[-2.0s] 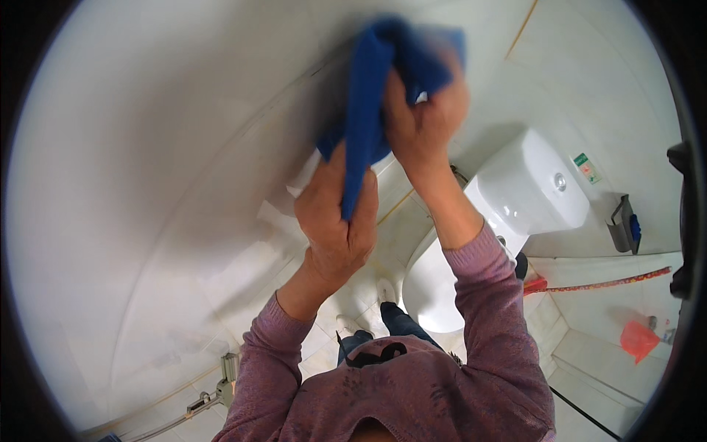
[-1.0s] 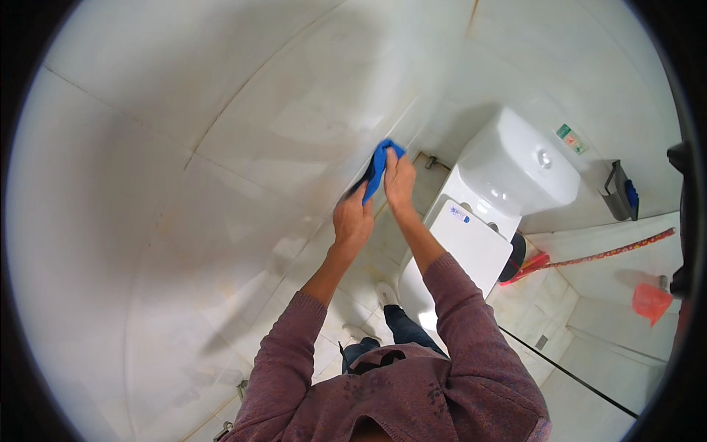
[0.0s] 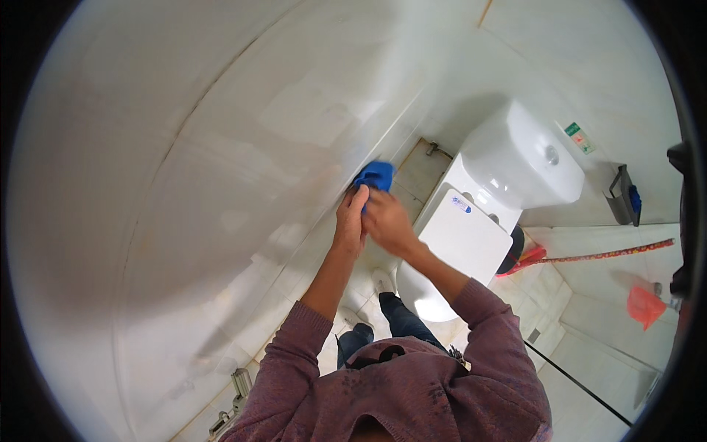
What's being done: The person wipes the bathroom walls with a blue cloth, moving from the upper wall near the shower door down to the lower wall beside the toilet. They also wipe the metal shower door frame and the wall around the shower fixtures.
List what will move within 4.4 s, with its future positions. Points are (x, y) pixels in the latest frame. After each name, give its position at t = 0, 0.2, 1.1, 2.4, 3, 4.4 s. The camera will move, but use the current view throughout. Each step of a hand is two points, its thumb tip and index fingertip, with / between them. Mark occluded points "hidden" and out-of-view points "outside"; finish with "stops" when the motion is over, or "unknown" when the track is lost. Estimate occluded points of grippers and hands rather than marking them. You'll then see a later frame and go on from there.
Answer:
blue cleaning cloth: (373, 179) (346, 225) (314, 301) (318, 301) (319, 300) (296, 321)
left hand: (361, 185)/(368, 181) (341, 226)/(344, 220) (308, 304)/(311, 296) (312, 304)/(314, 298) (314, 303)/(316, 297) (292, 339)/(283, 315)
right hand: (361, 210)/(358, 194) (358, 258)/(342, 237) unknown

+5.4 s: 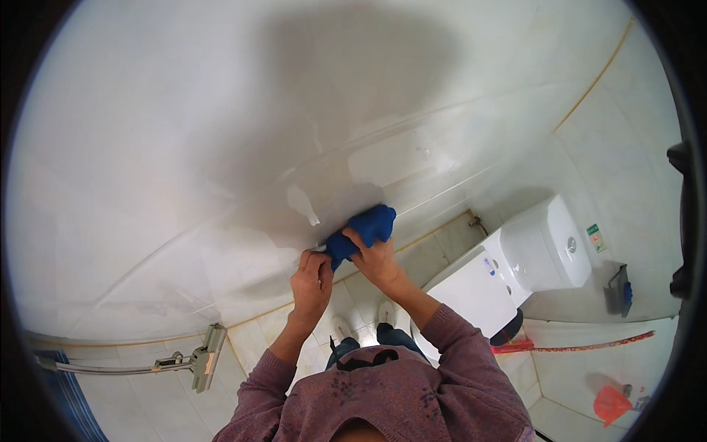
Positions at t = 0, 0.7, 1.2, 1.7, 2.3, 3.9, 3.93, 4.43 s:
blue cleaning cloth: (360, 232) (264, 186) (308, 262) (148, 261) (282, 293) (135, 304) (143, 305) (201, 304)
left hand: (325, 262)/(326, 260) (234, 244)/(234, 230) (305, 283)/(305, 276) (109, 256)/(88, 254) (258, 301)/(254, 294) (115, 315)/(105, 314) (127, 317)/(117, 316) (181, 311)/(173, 306)
right hand: (352, 248)/(341, 230) (241, 225)/(193, 197) (310, 272)/(300, 259) (141, 256)/(108, 206) (299, 294)/(281, 284) (137, 332)/(113, 309) (145, 331)/(122, 310) (217, 309)/(196, 294)

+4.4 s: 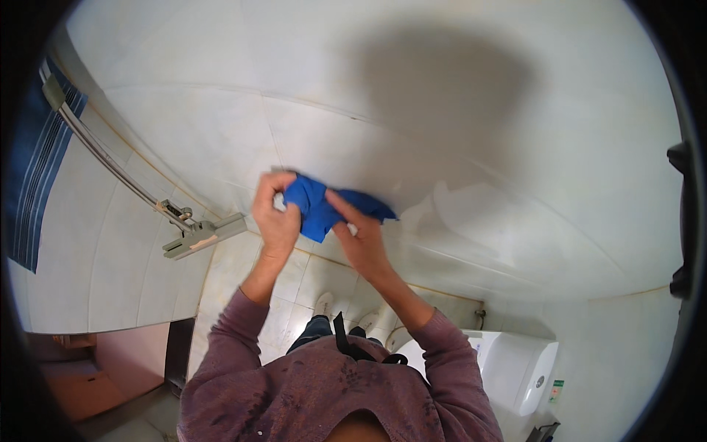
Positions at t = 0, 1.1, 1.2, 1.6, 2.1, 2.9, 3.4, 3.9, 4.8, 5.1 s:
blue cleaning cloth: (326, 206) (449, 241) (508, 225) (495, 246) (500, 266) (509, 277) (613, 270) (564, 289) (433, 273) (408, 309)
left hand: (290, 191)/(291, 180) (413, 232)/(425, 221) (445, 213)/(460, 204) (444, 241)/(457, 240) (463, 259)/(474, 256) (483, 273)/(490, 272) (577, 269)/(588, 258) (535, 291)/(549, 281) (419, 255)/(422, 256) (414, 280)/(415, 282)
right hand: (338, 223)/(331, 194) (450, 251)/(463, 236) (507, 236)/(525, 222) (467, 242)/(481, 230) (499, 260)/(509, 258) (499, 271)/(506, 271) (605, 260)/(626, 263) (556, 286)/(568, 288) (446, 278)/(449, 274) (409, 328)/(405, 323)

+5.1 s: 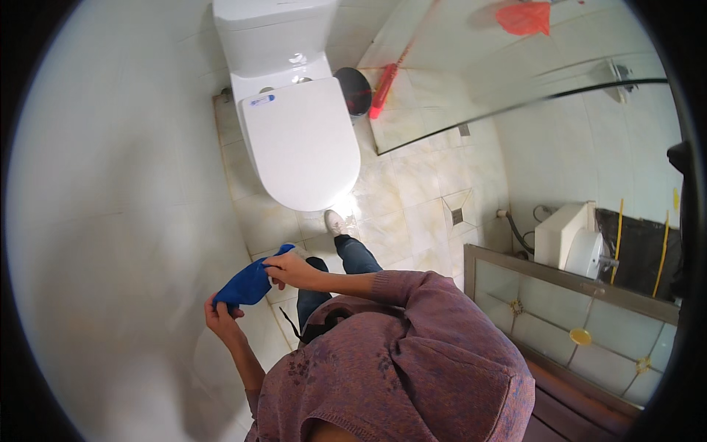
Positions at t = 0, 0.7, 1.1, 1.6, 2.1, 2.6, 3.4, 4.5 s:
blue cleaning cloth: (250, 282) (410, 214) (540, 116) (577, 92) (503, 111) (561, 83) (490, 46) (453, 86)
left hand: (219, 298)/(220, 292) (384, 207)/(383, 210) (519, 100)/(524, 94) (576, 107)/(580, 84) (500, 112)/(507, 103) (566, 67)/(567, 60) (481, 23)/(483, 16) (447, 72)/(440, 72)
right hand: (266, 269)/(264, 272) (427, 211)/(422, 218) (553, 140)/(547, 133) (586, 114)/(589, 109) (503, 128)/(504, 127) (546, 122)/(545, 108) (482, 68)/(484, 60) (457, 104)/(458, 96)

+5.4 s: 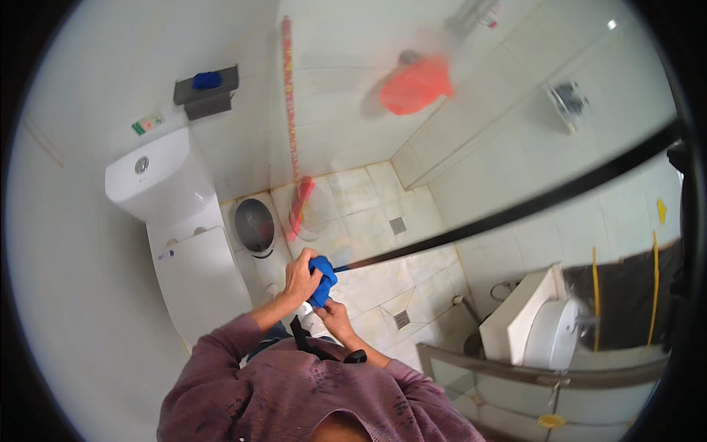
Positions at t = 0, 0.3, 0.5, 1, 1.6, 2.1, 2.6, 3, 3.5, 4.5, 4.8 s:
blue cleaning cloth: (321, 281) (353, 284) (364, 277) (314, 213) (308, 189) (319, 247) (316, 221) (287, 105) (283, 65) (319, 208) (373, 190)
left hand: (320, 262)/(316, 253) (349, 287)/(342, 279) (344, 294)/(350, 275) (375, 252)/(327, 192) (361, 259)/(312, 210) (348, 265)/(298, 235) (330, 291)/(282, 271) (349, 284)/(313, 261) (340, 300)/(308, 298) (337, 281)/(304, 289) (335, 293)/(308, 285)
right hand: (316, 305)/(314, 299) (363, 290)/(354, 279) (369, 272)/(365, 256) (315, 226)/(311, 217) (311, 218)/(310, 181) (320, 259)/(313, 239) (316, 237)/(313, 219) (290, 114)/(289, 96) (280, 75)/(276, 52) (319, 218)/(315, 220) (366, 211)/(383, 185)

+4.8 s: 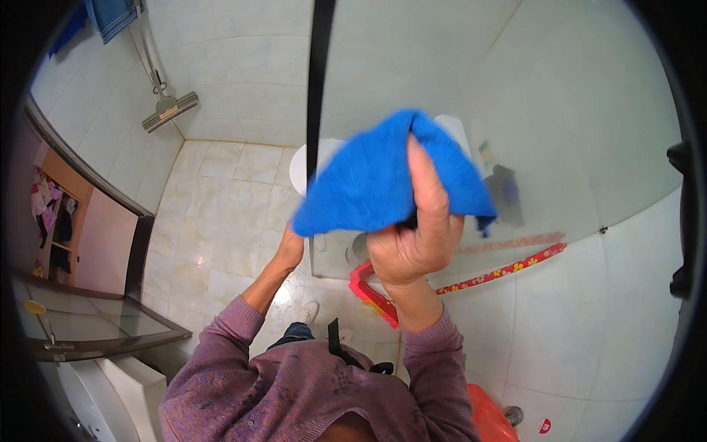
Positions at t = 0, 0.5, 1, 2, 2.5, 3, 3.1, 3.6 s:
blue cleaning cloth: (387, 177) (324, 250) (477, 217) (520, 259) (377, 269) (469, 302) (526, 336) (490, 356)
left hand: (304, 214)/(319, 209) (277, 205)/(324, 213) (300, 215)/(312, 217) (288, 219)/(293, 226) (293, 221)/(298, 227) (298, 216)/(301, 215) (298, 217)/(302, 214) (298, 217)/(297, 211)
right hand: (370, 187)/(390, 155) (317, 256)/(312, 241) (457, 214)/(479, 202) (514, 255)/(529, 254) (376, 265)/(373, 268) (467, 309)/(471, 304) (523, 334)/(526, 332) (493, 353)/(496, 357)

